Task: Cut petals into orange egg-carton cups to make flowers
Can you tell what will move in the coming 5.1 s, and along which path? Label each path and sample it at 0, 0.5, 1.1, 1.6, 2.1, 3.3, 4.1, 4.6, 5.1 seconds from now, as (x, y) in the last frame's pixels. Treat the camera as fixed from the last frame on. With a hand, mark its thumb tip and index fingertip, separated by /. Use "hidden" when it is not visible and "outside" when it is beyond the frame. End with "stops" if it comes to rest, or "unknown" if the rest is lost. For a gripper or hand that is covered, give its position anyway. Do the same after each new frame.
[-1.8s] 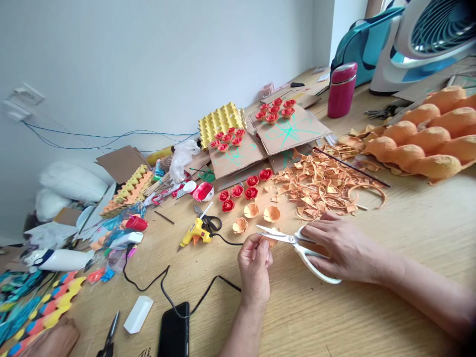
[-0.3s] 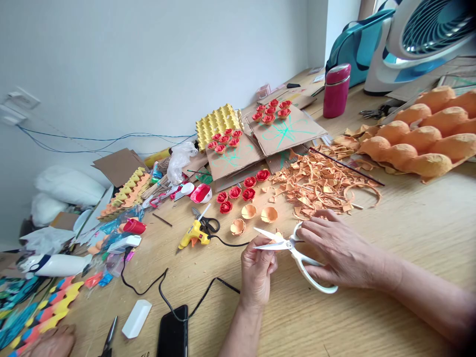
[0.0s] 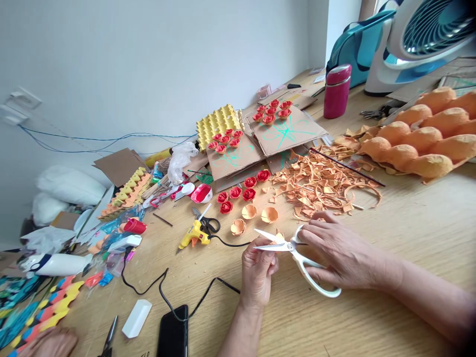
white-handled scissors: (295, 249) (295, 252) (295, 254) (296, 255) (296, 254) (297, 225) (302, 219) (299, 222) (295, 229)
orange egg-carton cup: (277, 240) (279, 243) (278, 244) (278, 247) (267, 249) (289, 262) (287, 255) (286, 252) (281, 246)
left hand: (274, 249)/(272, 248) (273, 249)/(272, 248) (273, 250)/(273, 256) (279, 252)/(277, 257) (274, 252)/(275, 255) (284, 254)/(282, 247) (286, 259)/(280, 232) (291, 259)/(281, 231) (287, 254)/(273, 227)
right hand: (301, 267)/(304, 255) (303, 273)/(308, 263) (304, 270)/(306, 261) (305, 274)/(308, 263) (304, 269)/(311, 265) (297, 253)/(295, 245) (295, 248)/(295, 236) (292, 254)/(294, 240) (289, 258)/(294, 246)

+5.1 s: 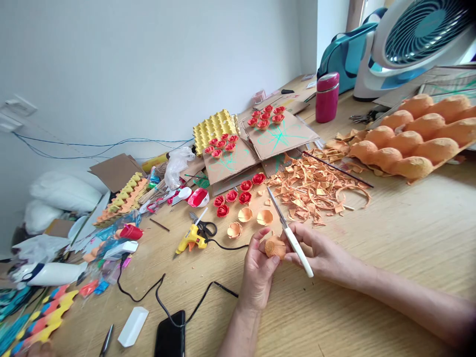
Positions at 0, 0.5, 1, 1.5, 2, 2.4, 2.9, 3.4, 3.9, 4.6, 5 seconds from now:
white-handled scissors: (288, 231) (292, 250) (290, 245) (286, 248) (285, 249) (284, 249) (284, 250) (284, 251) stops
orange egg-carton cup: (275, 248) (253, 239) (254, 239) (252, 240) (251, 243) (253, 243) (258, 244) (258, 244) (257, 242) stops
left hand: (280, 255)/(268, 230) (254, 246)/(244, 226) (258, 246)/(247, 228) (255, 246)/(245, 229) (254, 247)/(245, 232) (260, 249)/(250, 234) (268, 252)/(256, 239) (267, 253)/(257, 240) (265, 252)/(252, 234) (260, 251)/(247, 232) (257, 250)/(245, 232)
right hand: (282, 260)/(288, 247) (288, 239)/(292, 268) (284, 255)/(299, 262) (286, 259)/(299, 263) (286, 262)/(295, 260) (288, 263)/(295, 258) (289, 273)/(292, 258) (289, 273)/(296, 261) (290, 275)/(297, 264) stops

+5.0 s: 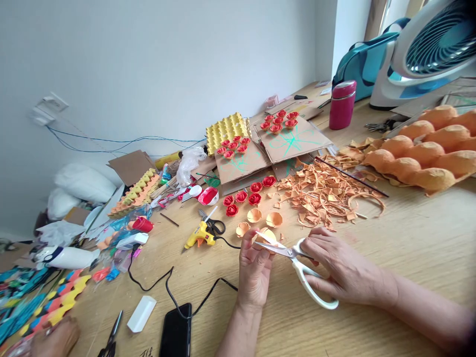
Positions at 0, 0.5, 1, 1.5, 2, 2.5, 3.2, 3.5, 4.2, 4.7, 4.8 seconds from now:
white-handled scissors: (295, 256) (295, 256) (301, 230) (303, 229) (303, 227) (303, 231) (294, 249) (295, 245) (296, 246) stops
orange egg-carton cup: (266, 239) (264, 240) (276, 243) (287, 253) (285, 252) (272, 245) (268, 244) (267, 242) (269, 242) (271, 249) (272, 250)
left hand: (268, 249)/(256, 231) (266, 249)/(256, 231) (277, 251)/(266, 237) (282, 253)/(274, 249) (281, 253)/(277, 242) (265, 244)/(263, 240) (265, 242)/(264, 245) (267, 242)/(265, 244) (267, 242)/(268, 243) (276, 246)/(275, 244) (278, 247)/(277, 244)
right hand: (301, 275)/(305, 268) (300, 270)/(312, 273) (294, 254)/(298, 249) (294, 257)/(297, 244) (293, 252)/(298, 242) (299, 249)/(309, 252) (299, 265)/(306, 265) (301, 261)/(310, 258) (303, 260)/(307, 254) stops

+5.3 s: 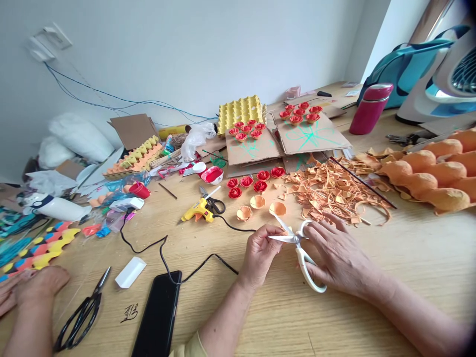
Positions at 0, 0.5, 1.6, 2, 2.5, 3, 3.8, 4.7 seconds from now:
white-handled scissors: (298, 243) (299, 245) (300, 247) (302, 247) (301, 246) (302, 248) (301, 248) (315, 222)
left hand: (285, 237)/(286, 239) (285, 238)/(287, 240) (289, 241)/(290, 241) (287, 239)/(287, 240) (284, 238)/(283, 240) (283, 242)/(282, 243) (280, 241)/(284, 242) (292, 248)/(289, 247)
right hand: (300, 258)/(303, 243) (302, 261)/(306, 250) (304, 263)/(309, 253) (305, 263)/(316, 260) (304, 261)/(309, 253) (304, 264)/(314, 261) (305, 262)/(315, 261) (307, 243)/(305, 236)

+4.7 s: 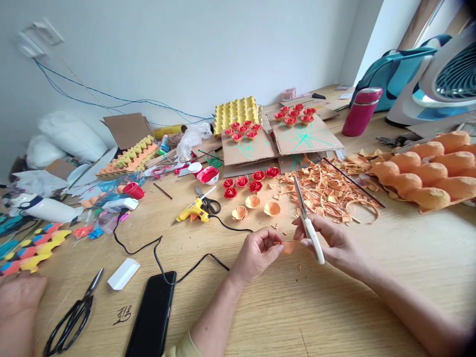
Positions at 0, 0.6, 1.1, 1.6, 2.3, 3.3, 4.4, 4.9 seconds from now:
white-handled scissors: (307, 221) (302, 223) (306, 219) (290, 235) (290, 239) (292, 241) stops
orange egg-carton cup: (287, 247) (283, 241) (282, 235) (265, 223) stops
left hand: (286, 247)/(282, 246) (290, 250)/(284, 224) (288, 244)/(280, 221) (268, 230)/(259, 214) (270, 232)/(261, 216) (276, 236)/(267, 220) (272, 233)/(261, 216) (267, 231)/(258, 215)
right hand: (299, 241)/(298, 234) (291, 247)/(295, 238) (290, 241)/(294, 232) (290, 248)/(301, 254) (289, 253)/(296, 252) (291, 257)/(302, 256) (293, 256)/(306, 260) (295, 252)/(308, 261)

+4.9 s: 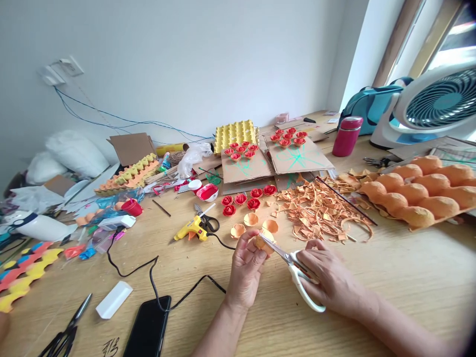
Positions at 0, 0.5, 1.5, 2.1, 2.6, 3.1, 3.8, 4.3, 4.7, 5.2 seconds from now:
white-handled scissors: (292, 263) (295, 250) (301, 238) (290, 257) (288, 260) (289, 261) (290, 263) (291, 263) (298, 253) (301, 239)
orange egg-carton cup: (265, 243) (268, 246) (280, 258) (264, 243) (263, 242) (264, 243) (265, 243) (265, 244) (267, 245) (281, 256)
left hand: (266, 251)/(256, 233) (270, 253)/(261, 234) (281, 261)/(275, 241) (266, 249)/(256, 232) (267, 248)/(257, 233) (272, 251)/(260, 232) (271, 252)/(259, 232) (272, 254)/(259, 231) (271, 253)/(263, 234) (286, 263)/(277, 248)
right hand: (294, 273)/(307, 282) (292, 262)/(299, 268) (289, 264)/(291, 252) (290, 268)/(302, 276) (292, 272)/(296, 270) (290, 277)/(297, 274) (293, 276)/(300, 276) (295, 275)/(307, 283) (292, 262)/(304, 271) (289, 267)/(292, 253)

